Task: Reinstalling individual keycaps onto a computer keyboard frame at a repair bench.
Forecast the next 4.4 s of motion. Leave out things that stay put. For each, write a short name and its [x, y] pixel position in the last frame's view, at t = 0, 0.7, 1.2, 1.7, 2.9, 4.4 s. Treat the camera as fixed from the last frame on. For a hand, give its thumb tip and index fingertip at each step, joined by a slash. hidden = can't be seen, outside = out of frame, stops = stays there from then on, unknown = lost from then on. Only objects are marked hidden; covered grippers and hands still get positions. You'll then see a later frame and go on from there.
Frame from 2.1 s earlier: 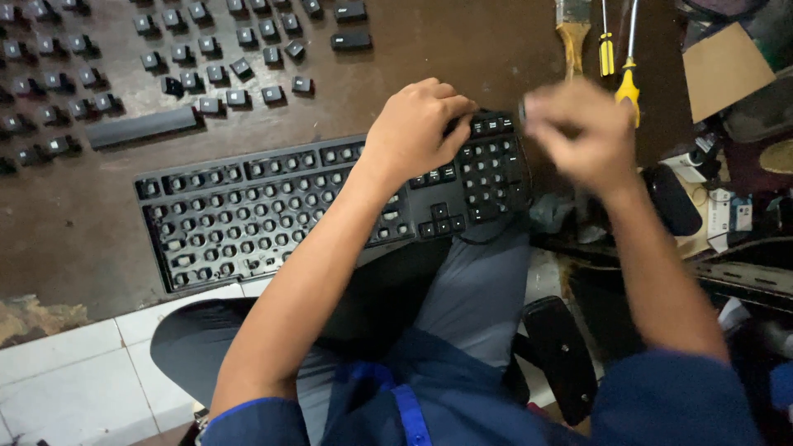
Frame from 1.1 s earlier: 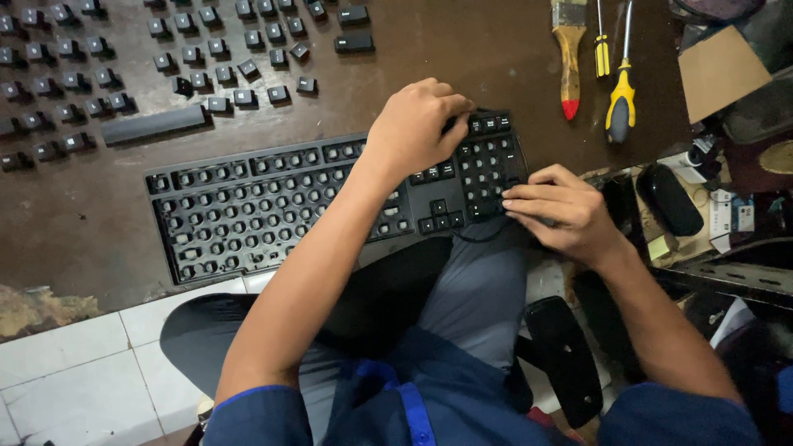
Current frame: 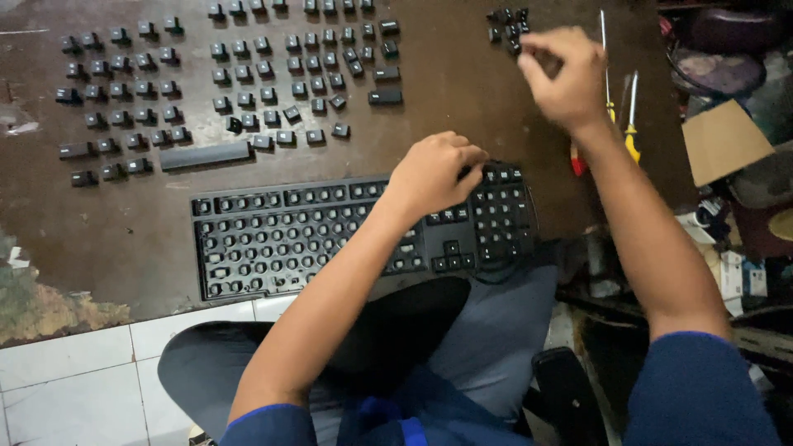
right hand: [523, 58]/[520, 42] [536, 21]/[504, 5] [506, 24]/[490, 7] [533, 82]/[520, 68] [489, 239]/[489, 235] [486, 245]/[489, 240]

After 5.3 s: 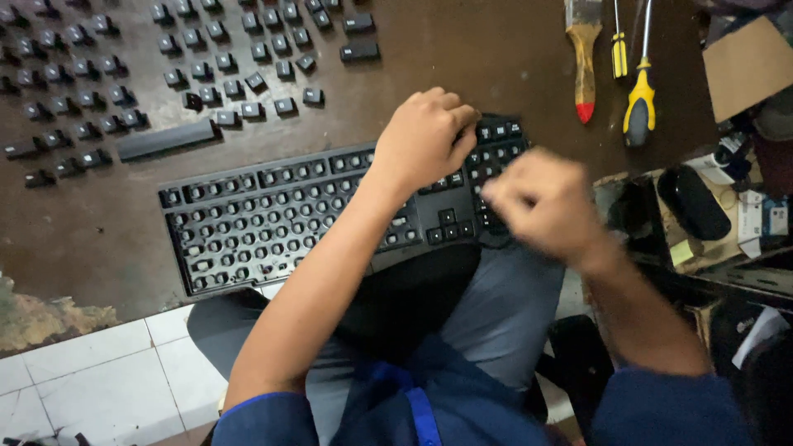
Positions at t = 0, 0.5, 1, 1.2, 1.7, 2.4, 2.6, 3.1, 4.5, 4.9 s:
small black keycap: hidden hidden hidden [511, 163] [496, 199] [495, 204] stops

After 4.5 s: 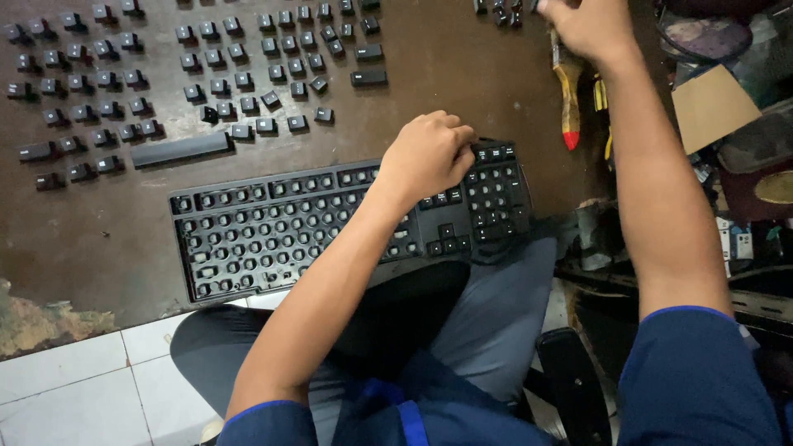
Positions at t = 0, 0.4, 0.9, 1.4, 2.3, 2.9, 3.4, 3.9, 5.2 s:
small black keycap: hidden hidden hidden hidden [521, 51] [511, 193] [504, 194] [500, 196] hidden
left hand: [465, 151]/[459, 151] [467, 149]/[463, 149] [467, 149]/[465, 148] [468, 148]/[465, 147] [468, 147]/[466, 145] [469, 146]/[468, 143] [469, 149]/[468, 144] [470, 146]/[469, 143] [507, 220]/[506, 206]

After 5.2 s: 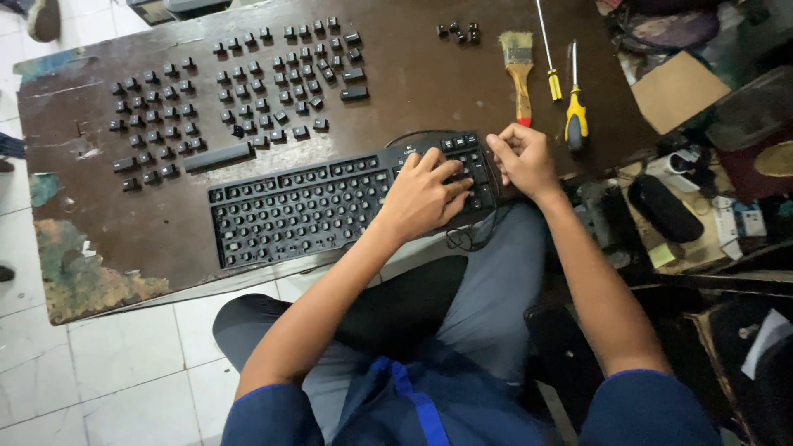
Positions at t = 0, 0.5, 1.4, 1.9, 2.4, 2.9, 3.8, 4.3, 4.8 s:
small black keycap: hidden hidden [467, 123] [460, 180] [458, 183] hidden hidden hidden [455, 183]
left hand: [466, 194]/[466, 184] [452, 90]/[453, 80] [456, 122]/[462, 113] [458, 188]/[459, 184] [460, 193]/[457, 188] [459, 192]/[460, 186] [458, 174]/[462, 174] [458, 166]/[464, 171] [450, 124]/[450, 119]

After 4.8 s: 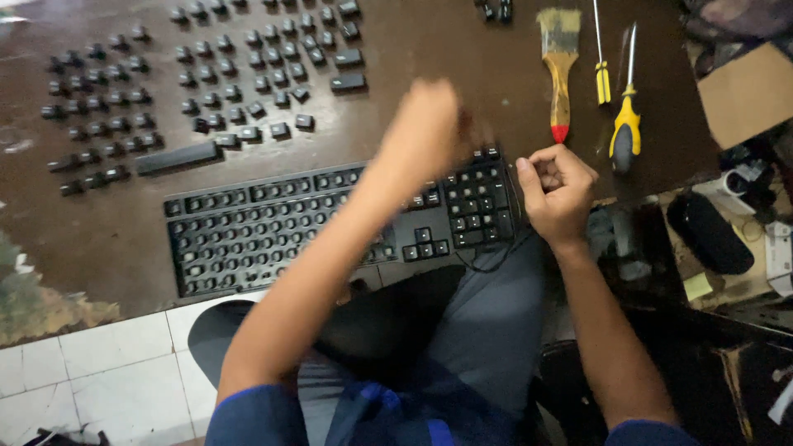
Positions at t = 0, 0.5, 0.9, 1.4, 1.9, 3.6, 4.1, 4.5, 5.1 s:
small black keycap: hidden [473, 10] [483, 49] [502, 127] [486, 163] [456, 211] stops
left hand: [469, 134]/[470, 127] [473, 19]/[466, 10] [474, 10]/[458, 9] [495, 129]/[505, 113] [469, 148]/[472, 130] [444, 145]/[452, 144] stops
right hand: [523, 160]/[528, 172] [522, 160]/[525, 172] [523, 157]/[526, 166] [504, 138]/[515, 110] [487, 173]/[485, 156] unknown

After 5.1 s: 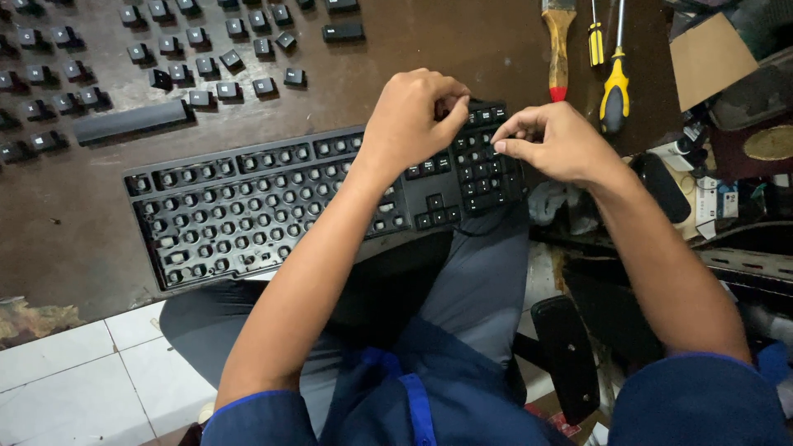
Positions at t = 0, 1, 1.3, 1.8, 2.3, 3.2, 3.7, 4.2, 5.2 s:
small black keycap: hidden hidden hidden hidden outside [478, 162] [477, 158] [478, 157] [476, 164]
small black keycap: hidden hidden hidden hidden hidden outside outside outside [475, 102]
left hand: [466, 101]/[467, 103] [466, 101]/[467, 104] [467, 102]/[469, 103] [463, 104]/[465, 106] [465, 104]/[466, 103] [468, 103]/[462, 101] [468, 105]/[465, 102] [471, 107]/[464, 108] [466, 119]/[466, 100]
right hand: [497, 146]/[494, 146] [493, 150]/[491, 150] [492, 151]/[512, 134] unknown

